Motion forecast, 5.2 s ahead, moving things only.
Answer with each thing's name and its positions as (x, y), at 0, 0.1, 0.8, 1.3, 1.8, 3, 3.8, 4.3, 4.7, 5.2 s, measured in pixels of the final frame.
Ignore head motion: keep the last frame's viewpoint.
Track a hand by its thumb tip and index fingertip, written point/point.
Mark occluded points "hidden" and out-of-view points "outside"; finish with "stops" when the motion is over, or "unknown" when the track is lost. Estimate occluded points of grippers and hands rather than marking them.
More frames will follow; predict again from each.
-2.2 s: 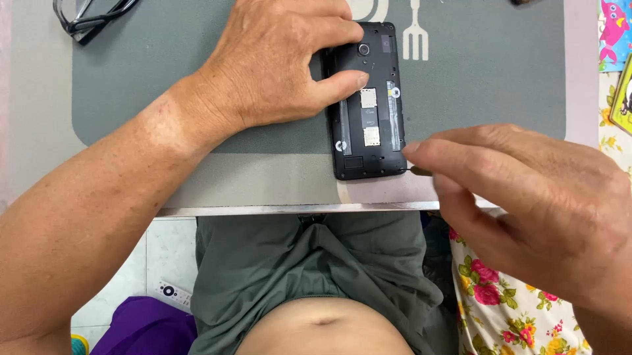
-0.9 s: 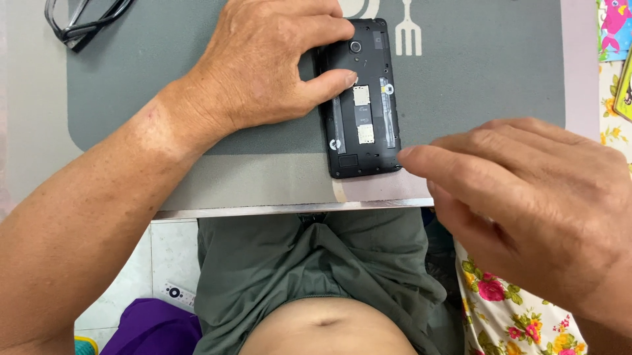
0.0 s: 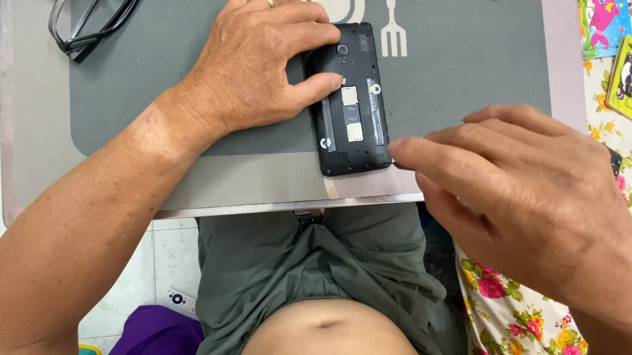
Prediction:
black smartphone with back cover removed: (349, 100) (349, 100) (349, 100) (349, 100) (349, 100) (349, 100) (349, 100) (349, 100) (359, 118) (357, 121)
brass precision screwdriver: (403, 165) (420, 163) (406, 165) (407, 165) hidden (469, 12) (429, 8) (458, 11) (488, 76) (478, 95)
left hand: (336, 78)/(335, 41) (337, 78)/(334, 41) (336, 81)/(333, 43) (336, 81)/(333, 44) (336, 81)/(333, 44) (331, 74)/(334, 42) (353, 16)/(343, 40) (343, 0)/(331, 23) (368, 181)/(358, 77) (350, 208)/(339, 126)
right hand: (429, 156)/(403, 155) (403, 157)/(411, 141) (417, 146)/(416, 153) (423, 139)/(411, 149) (422, 156)/(401, 155) (481, 7)/outside outside outside (509, 44)/(523, 21) (504, 78)/(514, 58)

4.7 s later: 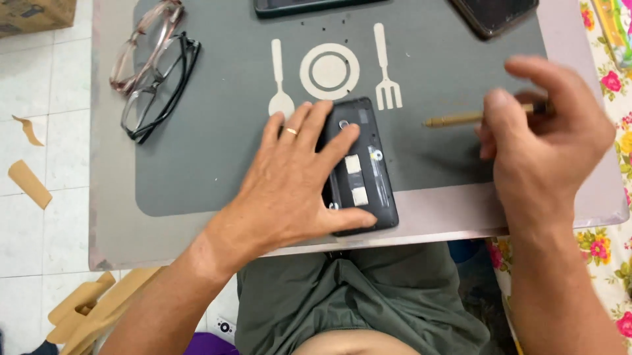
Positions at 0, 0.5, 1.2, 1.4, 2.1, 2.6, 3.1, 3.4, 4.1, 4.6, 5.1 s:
brass precision screwdriver: (479, 116) (466, 138) (408, 239) (408, 236) (384, 235) hidden hidden hidden hidden hidden hidden
left hand: (372, 222)/(354, 129) (358, 247)/(338, 174) (353, 243)/(335, 178) (352, 241)/(333, 179) (353, 242)/(341, 182) (350, 239)/(344, 192) (349, 241)/(343, 196) (349, 239)/(343, 196) (350, 236)/(342, 192) (350, 235)/(340, 192) (344, 239)/(339, 192)
right hand: (495, 87)/(504, 65) (489, 121)/(493, 104) (429, 231)/(425, 216) (430, 215)/(429, 214) (400, 210)/(405, 222) (391, 237)/(365, 225) (372, 236)/(364, 226) (374, 252)/(349, 232) (376, 239)/(355, 234) (387, 235)/(353, 230) (387, 231)/(372, 228)

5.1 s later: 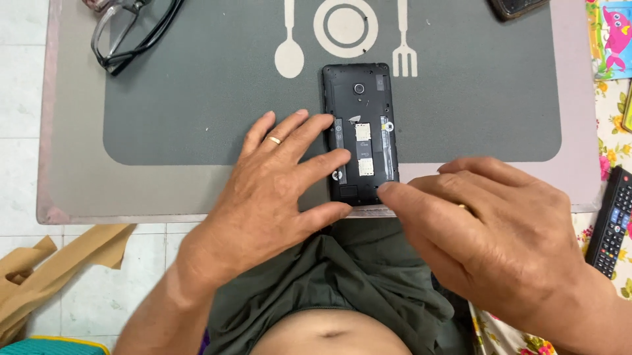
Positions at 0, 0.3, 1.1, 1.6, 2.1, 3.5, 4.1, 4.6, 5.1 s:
left hand: (344, 209)/(345, 159) (335, 94)/(324, 99) (360, 44)/(332, 46) (352, 199)/(346, 143) (350, 207)/(349, 165) (354, 220)/(357, 169) (351, 217)/(356, 169) stops
right hand: (408, 196)/(392, 192) (422, 193)/(380, 203) (422, 191)/(390, 192) (402, 183)/(398, 188) (406, 202)/(374, 190) (404, 181)/(388, 172) (423, 177)/(389, 182) (402, 182)/(388, 174) (412, 170)/(393, 186)

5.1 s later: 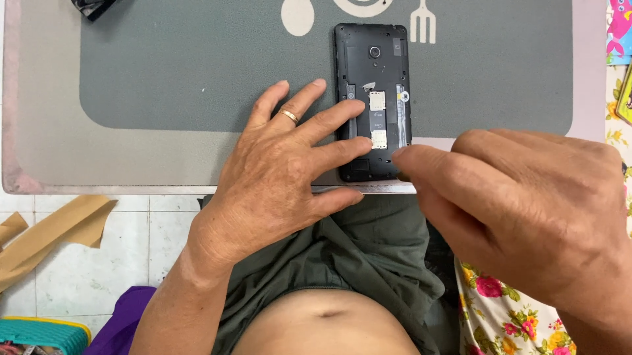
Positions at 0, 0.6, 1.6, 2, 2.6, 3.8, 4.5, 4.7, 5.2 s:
brass precision screwdriver: (404, 177) (420, 176) (432, 174) (443, 177) (511, 23) outside (466, 172) (444, 180) (438, 178)
left hand: (357, 192)/(366, 144) (359, 193)/(368, 143) (357, 191)/(367, 146) (355, 195)/(366, 142) (344, 139)/(342, 54) (363, 1)/(347, 22) (348, 194)/(344, 110) (347, 190)/(347, 116) (346, 188)/(353, 120)
right hand: (434, 146)/(413, 163) (411, 185)/(399, 143) (416, 163)/(418, 138) (455, 172)/(421, 145) (508, 26)/outside outside (478, 141)/(509, 120) (459, 151)/(466, 137) (445, 149)/(449, 144)

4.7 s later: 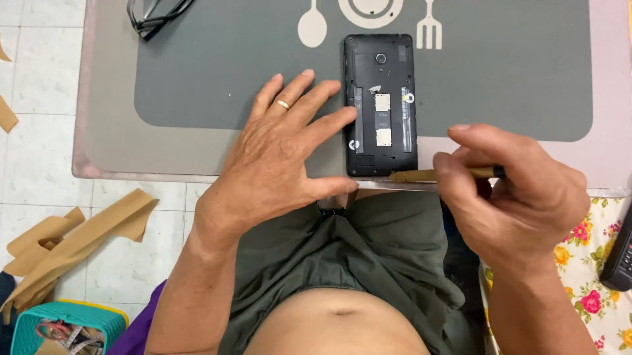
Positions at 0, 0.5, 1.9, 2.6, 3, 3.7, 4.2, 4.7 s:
brass precision screwdriver: (442, 175) (433, 170) (379, 186) hidden hidden hidden hidden hidden
left hand: (352, 184)/(351, 114) (351, 183)/(356, 118) (348, 179)/(359, 142) (346, 183)/(357, 144) (347, 184)/(353, 150) stops
right hand: (458, 147)/(461, 132) (441, 144)/(442, 137) (388, 148)/(362, 149) (372, 161)/(357, 144) (399, 186)/(370, 169) (389, 166)/(356, 154) (400, 188)/(364, 167) (392, 187)/(368, 151)

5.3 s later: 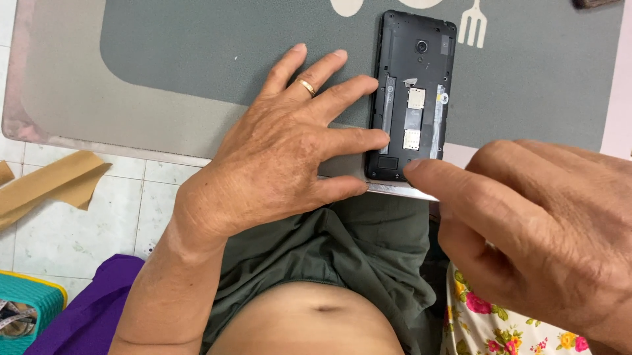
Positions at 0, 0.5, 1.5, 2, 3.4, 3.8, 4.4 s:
left hand: (367, 187)/(382, 145) (370, 129)/(385, 99) unknown
right hand: (475, 183)/(420, 171) (440, 174)/(416, 184) (455, 180)/(410, 176) (448, 184)/(410, 172) (428, 194)/(425, 157) (443, 182)/(415, 161) (434, 195)/(409, 163)

